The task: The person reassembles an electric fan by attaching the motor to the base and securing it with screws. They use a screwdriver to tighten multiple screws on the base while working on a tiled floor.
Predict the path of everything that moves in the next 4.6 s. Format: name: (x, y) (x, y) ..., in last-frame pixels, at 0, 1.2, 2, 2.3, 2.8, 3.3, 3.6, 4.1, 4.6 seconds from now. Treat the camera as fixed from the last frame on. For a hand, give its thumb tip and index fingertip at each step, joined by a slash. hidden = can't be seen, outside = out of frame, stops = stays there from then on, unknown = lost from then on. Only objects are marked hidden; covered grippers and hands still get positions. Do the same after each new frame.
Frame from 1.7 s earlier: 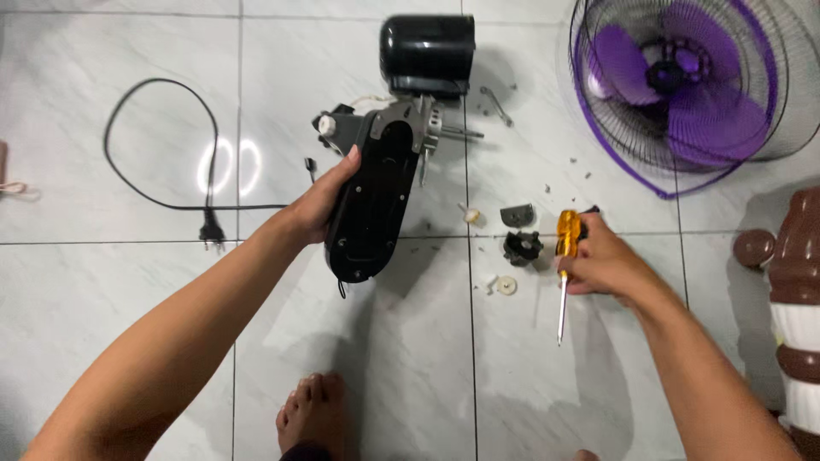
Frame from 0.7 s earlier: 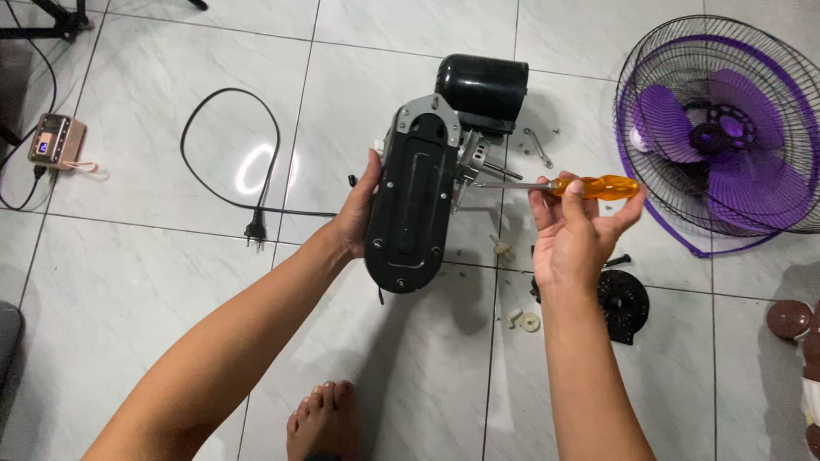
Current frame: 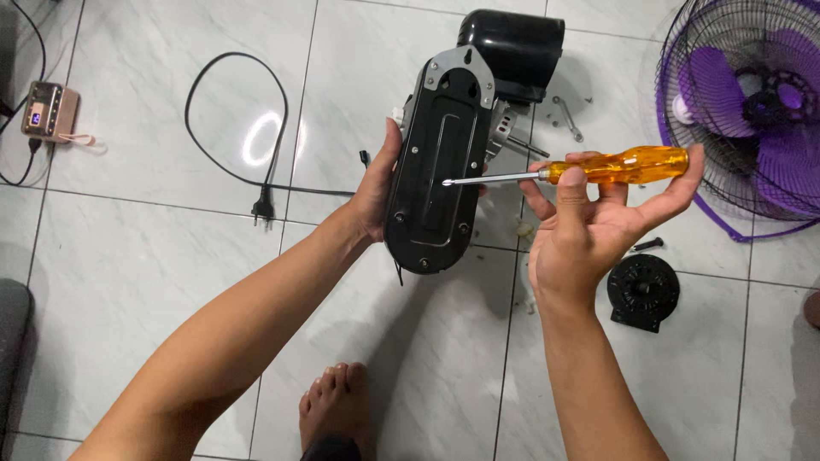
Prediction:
black fan base with wired motor: (439, 166) (426, 137) (424, 129) (428, 121) (432, 111) stops
orange-handled screwdriver: (570, 172) (570, 201) (555, 207) (551, 210) (539, 220) (530, 228) (522, 230) (511, 221) (507, 225)
left hand: (386, 117)/(473, 136) (386, 126)/(446, 141) (378, 116)/(447, 124) (379, 112)/(451, 124) (387, 114)/(454, 118) (391, 109)/(450, 117) (394, 110)/(450, 114) (394, 112)/(444, 111) (392, 111)/(450, 115)
right hand: (576, 168)/(691, 162) (564, 199)/(686, 193) (542, 208)/(657, 198) (538, 209)/(657, 206) (521, 219)/(643, 218) (506, 226)/(625, 232) (494, 228)/(609, 235) (530, 242)/(589, 218) (527, 253)/(566, 228)

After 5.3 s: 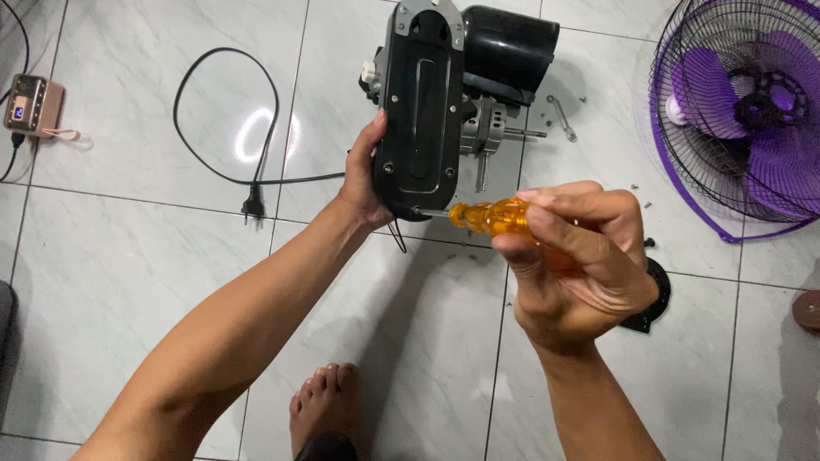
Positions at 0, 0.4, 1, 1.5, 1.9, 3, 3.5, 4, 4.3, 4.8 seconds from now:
black fan base with wired motor: (420, 110) (419, 112) (419, 111) (397, 105) (385, 97) (393, 109) (386, 95) stops
orange-handled screwdriver: (482, 218) (478, 221) (475, 219) (455, 210) (433, 173) (443, 186) (445, 197) (446, 204) (447, 200) (447, 195)
left hand: (380, 112)/(437, 116) (379, 112)/(431, 112) (379, 112)/(433, 116) (357, 109)/(411, 109) (345, 102)/(400, 102) (355, 115)/(407, 114) (343, 102)/(404, 101) stops
right hand: (497, 248)/(522, 219) (498, 250)/(516, 221) (505, 257)/(511, 225) (463, 232)/(475, 208) (458, 174)/(457, 155) (456, 193)/(467, 170) (474, 214)/(481, 196) (474, 225)/(484, 204) (481, 211)/(488, 189) (479, 218)/(490, 195)

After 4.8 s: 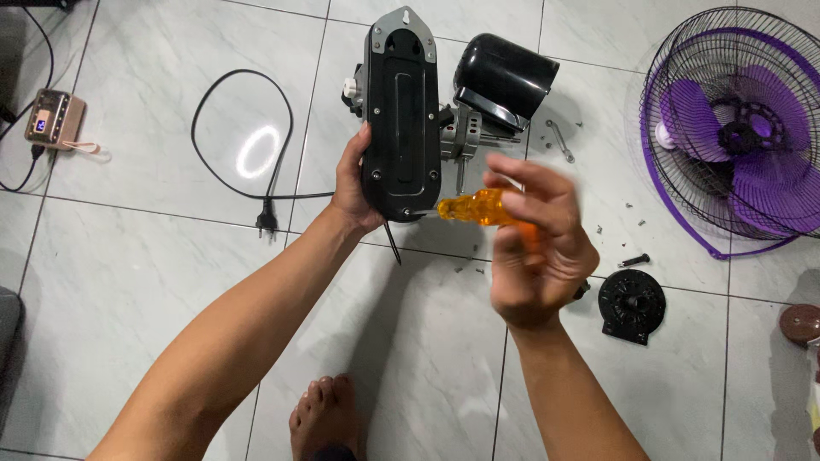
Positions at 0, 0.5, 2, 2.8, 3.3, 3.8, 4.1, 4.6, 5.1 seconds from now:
black fan base with wired motor: (401, 118) (403, 120) (403, 117) (397, 119) (402, 123) (410, 132) (414, 141) (400, 148) (381, 117)
orange-handled screwdriver: (466, 207) (466, 205) (483, 199) (545, 187) (498, 217) (432, 222) (429, 225) (417, 250) (481, 227)
left hand: (364, 124)/(418, 127) (365, 126)/(422, 128) (362, 122)/(422, 129) (356, 123)/(413, 123) (363, 125)/(420, 130) (376, 136)/(421, 145) (390, 147)/(411, 153) (374, 153)/(389, 142) (343, 120)/(388, 129)
right hand: (495, 229)/(506, 209) (507, 217)/(508, 190) (459, 202)/(563, 164) (575, 179)/(558, 173) (468, 194)/(476, 193) (403, 227)/(413, 226) (404, 227)/(412, 222) (406, 262)/(417, 262) (481, 206)/(464, 200)

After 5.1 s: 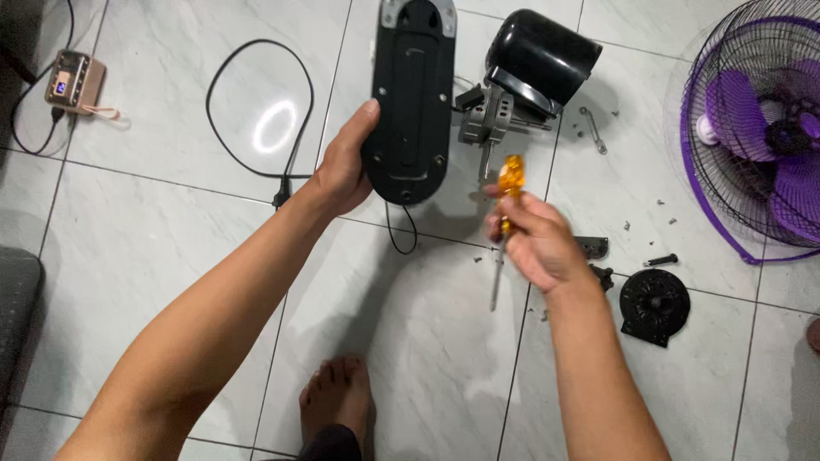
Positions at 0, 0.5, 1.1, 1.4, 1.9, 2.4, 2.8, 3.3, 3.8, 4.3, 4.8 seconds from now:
black fan base with wired motor: (411, 99) (429, 101) (427, 98) (431, 97) (432, 96) (438, 112) (435, 106) stops
orange-handled screwdriver: (506, 220) (568, 164) (577, 152) (574, 154) (531, 181) (522, 166) (530, 171) (529, 172) (533, 164) stops
left hand: (372, 100)/(417, 112) (396, 118)/(420, 115) (400, 120)/(418, 117) (400, 121)/(419, 115) (406, 117)/(425, 116) (409, 133)/(426, 126) (408, 127)/(425, 127) (408, 118)/(426, 119) stops
right hand: (507, 198)/(489, 191) (578, 156)/(591, 138) (562, 152)/(604, 136) (555, 157)/(597, 142) (503, 184)/(610, 171) (511, 187)/(542, 151) (524, 199)/(546, 172) (525, 206)/(546, 178) (543, 184)/(557, 161) (561, 189)/(575, 159) (568, 170)/(571, 150)

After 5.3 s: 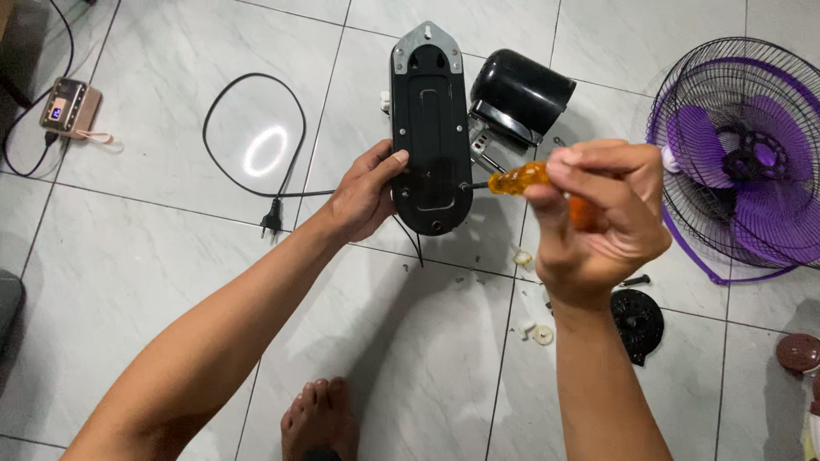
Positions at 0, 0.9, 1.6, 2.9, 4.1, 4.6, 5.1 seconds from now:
orange-handled screwdriver: (515, 182) (523, 183) (523, 180) (526, 179) (534, 180) (536, 177) (543, 167)
right hand: (533, 182)/(551, 164) (544, 191)/(564, 169) (551, 181)/(555, 169) (557, 191)/(563, 164) (556, 186)/(564, 162) (572, 187)/(579, 158) (510, 172)/(610, 136)

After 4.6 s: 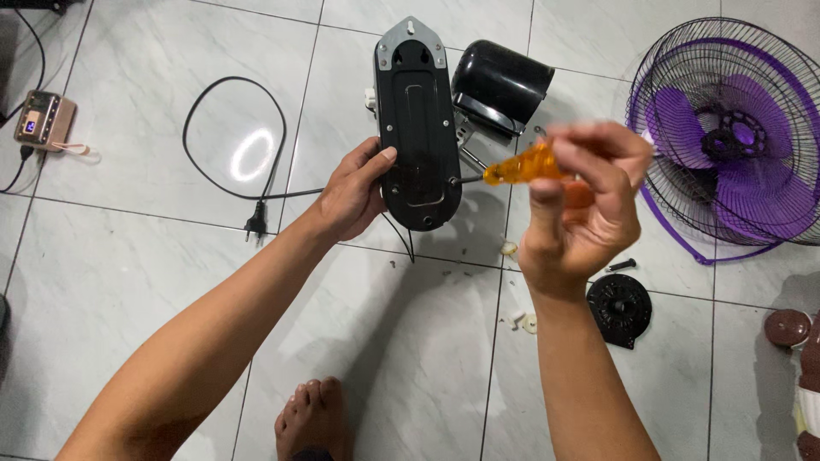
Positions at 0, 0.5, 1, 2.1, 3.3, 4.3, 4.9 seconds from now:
black fan base with wired motor: (416, 128) (415, 127) (408, 135) (404, 164) stops
orange-handled screwdriver: (512, 169) (521, 158) (566, 174) (482, 221) (492, 221) stops
small silver screw: (452, 181) (452, 181) (454, 203) (408, 247) hidden hidden hidden
left hand: (389, 151)/(406, 146) (391, 144)/(411, 139) (383, 148)/(400, 143) (416, 253)/(415, 239) (365, 269)/(374, 258) (355, 268)/(372, 247) (392, 307)/(403, 295)
right hand: (548, 178)/(555, 148) (490, 164)/(585, 124) (559, 169)/(668, 151) (485, 213)/(534, 190) (495, 212)/(546, 188) stops

